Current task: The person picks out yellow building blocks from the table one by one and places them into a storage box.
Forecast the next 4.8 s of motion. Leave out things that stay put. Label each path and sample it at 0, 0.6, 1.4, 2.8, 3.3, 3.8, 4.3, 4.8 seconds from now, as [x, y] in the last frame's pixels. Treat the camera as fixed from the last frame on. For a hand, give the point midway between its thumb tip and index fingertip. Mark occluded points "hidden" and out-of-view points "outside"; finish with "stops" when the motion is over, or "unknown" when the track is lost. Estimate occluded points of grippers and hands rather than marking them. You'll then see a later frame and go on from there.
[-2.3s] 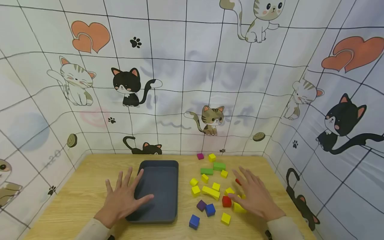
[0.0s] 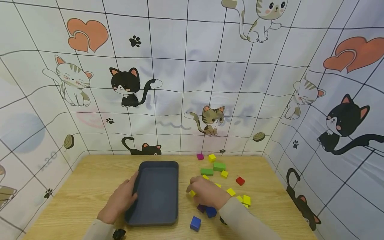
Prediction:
yellow cube block: [193, 193] [182, 190] [161, 210] stops
yellow cylinder block: [194, 183] [194, 183] [194, 183] hidden [191, 184] [192, 184] [186, 179] [167, 183]
right hand: [193, 196] [182, 194] [160, 214] [188, 184] [191, 187] [192, 186] [186, 181] [168, 186]

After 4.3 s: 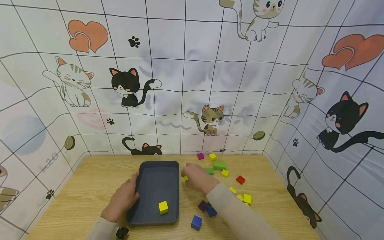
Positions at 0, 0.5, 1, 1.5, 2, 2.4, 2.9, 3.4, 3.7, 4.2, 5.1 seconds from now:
yellow cylinder block: [186, 178] [167, 182] [150, 199] [148, 203] stops
right hand: [186, 181] [168, 186] [152, 201] [150, 205] [157, 192] [173, 177] [195, 162] [206, 157] [209, 157] [212, 160] [211, 160]

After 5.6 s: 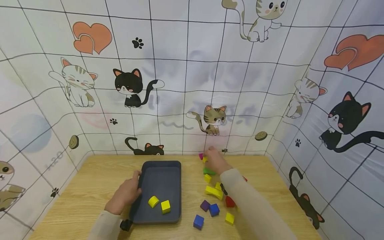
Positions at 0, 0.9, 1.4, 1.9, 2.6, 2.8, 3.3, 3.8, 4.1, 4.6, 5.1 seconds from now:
yellow cube block: [205, 159] [178, 171] [168, 185] [168, 193] stops
right hand: [207, 161] [179, 173] [169, 187] [168, 195] [171, 189] [176, 185] [191, 177] [205, 176] [208, 178] [207, 179] [205, 178]

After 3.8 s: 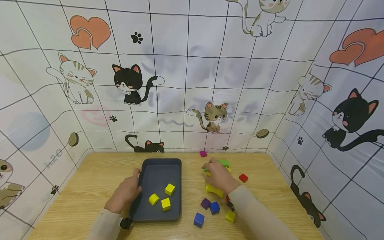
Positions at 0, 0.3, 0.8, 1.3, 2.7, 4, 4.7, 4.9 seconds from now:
small yellow block: [208, 174] [208, 175] [206, 175] [204, 175] [178, 190] [173, 198] stops
right hand: [206, 174] [209, 176] [207, 177] [205, 176] [178, 192] [177, 198] [198, 188] [205, 188]

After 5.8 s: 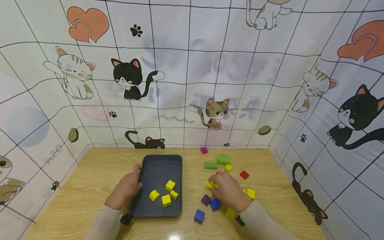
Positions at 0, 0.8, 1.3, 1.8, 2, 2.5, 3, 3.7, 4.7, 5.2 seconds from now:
long yellow block: [212, 185] [211, 186] [209, 183] [197, 176] [191, 173] [173, 170] [162, 174] [167, 176] stops
right hand: [213, 187] [213, 188] [210, 184] [199, 177] [192, 174] [175, 171] [165, 175] [170, 174] [213, 176] [219, 183]

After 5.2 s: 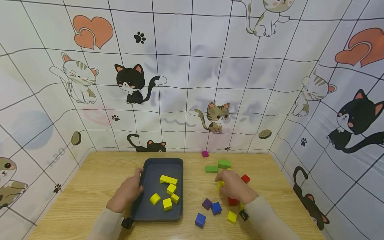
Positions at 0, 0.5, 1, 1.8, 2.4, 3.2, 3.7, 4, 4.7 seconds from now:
yellow cube block: [220, 185] [219, 184] [217, 183] [198, 174] [179, 169] [173, 173] stops
right hand: [220, 187] [219, 186] [217, 185] [197, 177] [179, 170] [180, 171] [196, 169] [209, 167] [227, 170]

